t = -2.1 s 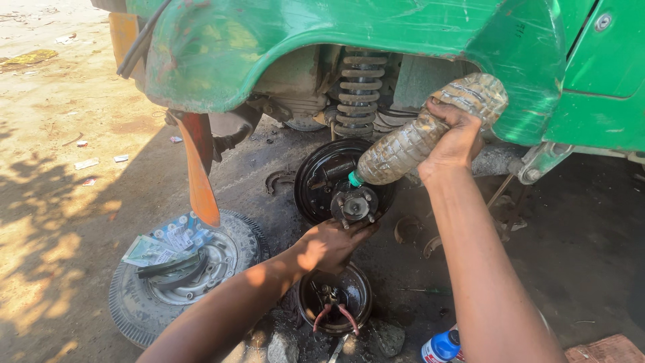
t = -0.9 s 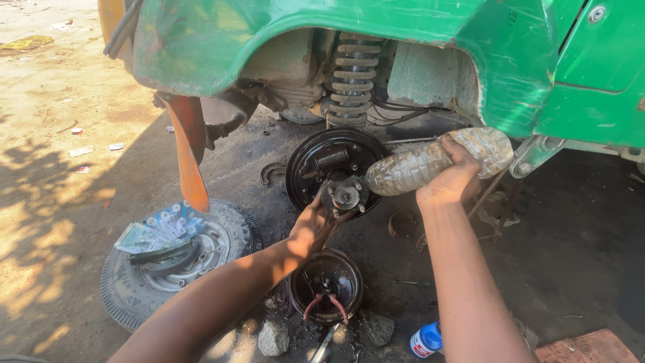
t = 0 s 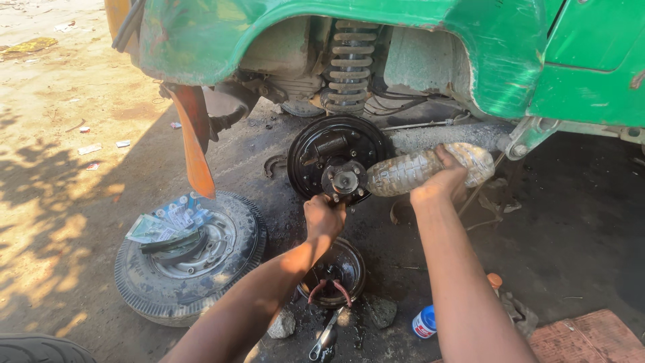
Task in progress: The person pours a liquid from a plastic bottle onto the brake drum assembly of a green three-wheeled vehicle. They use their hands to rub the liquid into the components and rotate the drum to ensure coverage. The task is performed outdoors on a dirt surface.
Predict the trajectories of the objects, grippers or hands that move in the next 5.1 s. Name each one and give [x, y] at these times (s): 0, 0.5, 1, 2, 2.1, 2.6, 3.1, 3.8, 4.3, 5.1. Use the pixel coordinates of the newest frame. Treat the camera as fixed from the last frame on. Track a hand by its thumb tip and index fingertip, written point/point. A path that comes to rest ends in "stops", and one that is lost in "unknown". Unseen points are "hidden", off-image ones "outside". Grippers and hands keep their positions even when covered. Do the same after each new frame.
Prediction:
dirty clear plastic bottle with green cap: [430, 169] [432, 167] [432, 167] [432, 167] [432, 168] [435, 166] [431, 169] [423, 169] [427, 170] [392, 109]
left hand: [344, 202]/[340, 202] [342, 206]/[336, 202] [337, 195]/[350, 200] [346, 201]/[338, 205] [337, 193]/[348, 205] [321, 175]/[341, 181] [338, 215]/[333, 210] [342, 197]/[327, 200] [332, 184]/[352, 191] [310, 171]/[327, 182]
right hand: [440, 146]/[442, 149] [440, 142]/[443, 140] [440, 143]/[443, 142] [446, 144]/[446, 144] [446, 144]/[446, 144] [446, 141]/[446, 141] [452, 145]/[448, 145] [435, 146]/[435, 147] [440, 143]/[440, 147] [383, 90]/[405, 75]

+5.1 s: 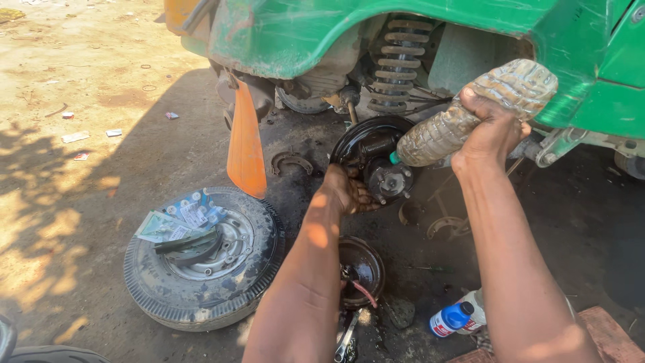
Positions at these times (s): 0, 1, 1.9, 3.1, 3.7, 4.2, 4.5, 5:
dirty clear plastic bottle with green cap: [474, 113] [451, 106] [459, 110] [479, 117] [484, 102] [440, 82] [441, 83] [452, 87]
left hand: [349, 169]/[363, 180] [373, 192]/[357, 169] [378, 207]/[357, 149] [338, 182]/[359, 154] [332, 188]/[348, 160] [351, 173]/[345, 134] [333, 178]/[353, 150] [341, 183]/[363, 162]
right hand: [469, 93]/[490, 81] [446, 93]/[468, 68] [454, 92]/[475, 74] [483, 95]/[498, 79] [481, 82]/[501, 67] [425, 64]/[467, 66] [427, 66]/[459, 63] [440, 70]/[460, 56]

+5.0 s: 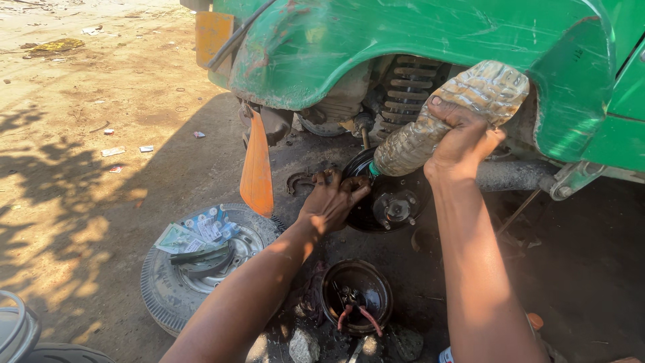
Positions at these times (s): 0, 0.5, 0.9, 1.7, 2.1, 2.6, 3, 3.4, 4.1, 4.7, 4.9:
dirty clear plastic bottle with green cap: [451, 119] [470, 118] [491, 116] [507, 129] [502, 139] [498, 134] [432, 115] [414, 108] [442, 125] [463, 130] [475, 143]
left hand: [349, 205]/[372, 185] [340, 208]/[359, 180] [342, 217]/[362, 182] [393, 181]/[389, 162] [389, 180]/[389, 157] [442, 180]/[423, 126] [419, 166]/[408, 146] [416, 157]/[388, 137] [434, 159]/[425, 147] [442, 162]/[432, 147] [449, 170]/[425, 153]
right hand: [439, 103]/[459, 91] [458, 102]/[487, 85] [486, 103]/[515, 90] [515, 110]/[537, 124] [522, 115]/[525, 113] [508, 109]/[516, 105] [443, 149]/[438, 138] [417, 200]/[406, 200] [391, 211]/[400, 210] [377, 219]/[401, 212] [382, 212]/[402, 196]

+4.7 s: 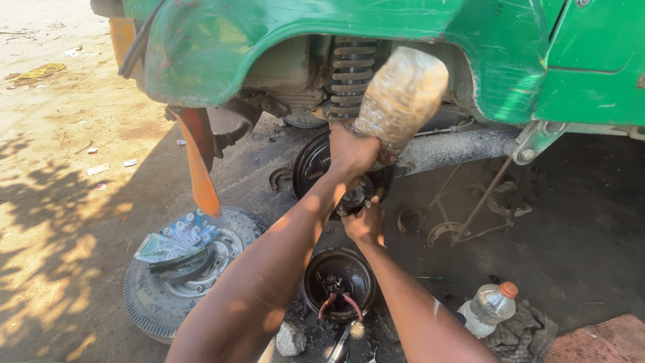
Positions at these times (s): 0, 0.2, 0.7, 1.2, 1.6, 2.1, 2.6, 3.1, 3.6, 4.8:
dirty clear plastic bottle with green cap: [399, 106] [417, 118] [439, 118] [435, 118] [440, 125] [448, 131] [442, 128] [443, 130] [439, 127] [437, 123]
left hand: [382, 141]/[373, 127] [393, 148]/[371, 134] [415, 145]/[394, 134] [413, 154]/[383, 130] [409, 154]/[387, 140] [415, 156]/[397, 140] [411, 154]/[397, 139] [411, 156]/[392, 140] [408, 152]/[392, 135] [406, 149]/[384, 130]
right hand: [341, 206]/[366, 197] [344, 199]/[364, 180] [353, 206]/[353, 195] [352, 202]/[366, 200] [353, 209]/[364, 195] [345, 207]/[360, 198] [357, 200]/[363, 200] [367, 205]/[362, 201] [363, 194]/[362, 199] [372, 198]/[374, 199]

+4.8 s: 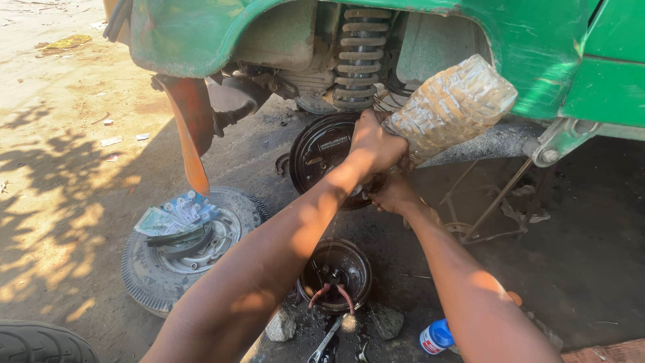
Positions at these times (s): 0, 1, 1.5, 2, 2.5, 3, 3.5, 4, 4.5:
dirty clear plastic bottle with green cap: [444, 111] [405, 84] [260, 95] [241, 83] [262, 89] [294, 89] [284, 87] [278, 92] [266, 94]
left hand: [406, 138]/[385, 116] [380, 134]/[366, 109] [296, 133]/[289, 111] [277, 122]/[263, 100] [285, 131]/[281, 97] [313, 135]/[296, 116] [307, 131]/[296, 111] [300, 131]/[286, 113] [296, 135]/[281, 112]
right hand: [369, 192]/[371, 193] [357, 206]/[368, 205] [365, 189]/[365, 175] [330, 170]/[326, 161] [331, 175]/[337, 160] [340, 161]/[348, 167] [330, 160]/[337, 176] [338, 170]/[349, 171] [354, 164]/[364, 169]

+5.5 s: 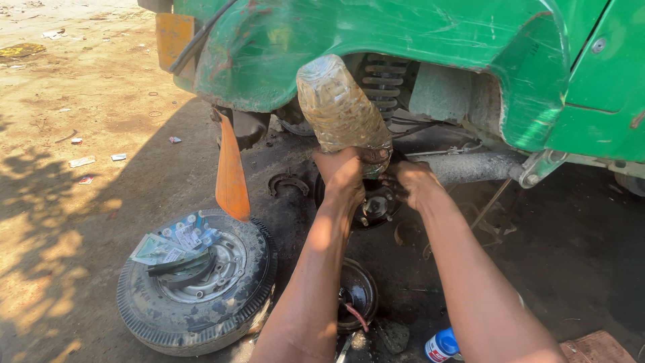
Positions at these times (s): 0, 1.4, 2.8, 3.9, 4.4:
dirty clear plastic bottle with green cap: [344, 114] [375, 92] [400, 66] [395, 69] [384, 70]
left hand: [377, 149]/[358, 130] [399, 136]/[381, 111] [413, 119]/[400, 100] [406, 122]/[386, 101] [399, 118]/[393, 104]
right hand: [389, 168]/[383, 170] [396, 167]/[387, 166] [393, 160]/[388, 159] [400, 161]/[390, 155] [395, 164]/[383, 156]

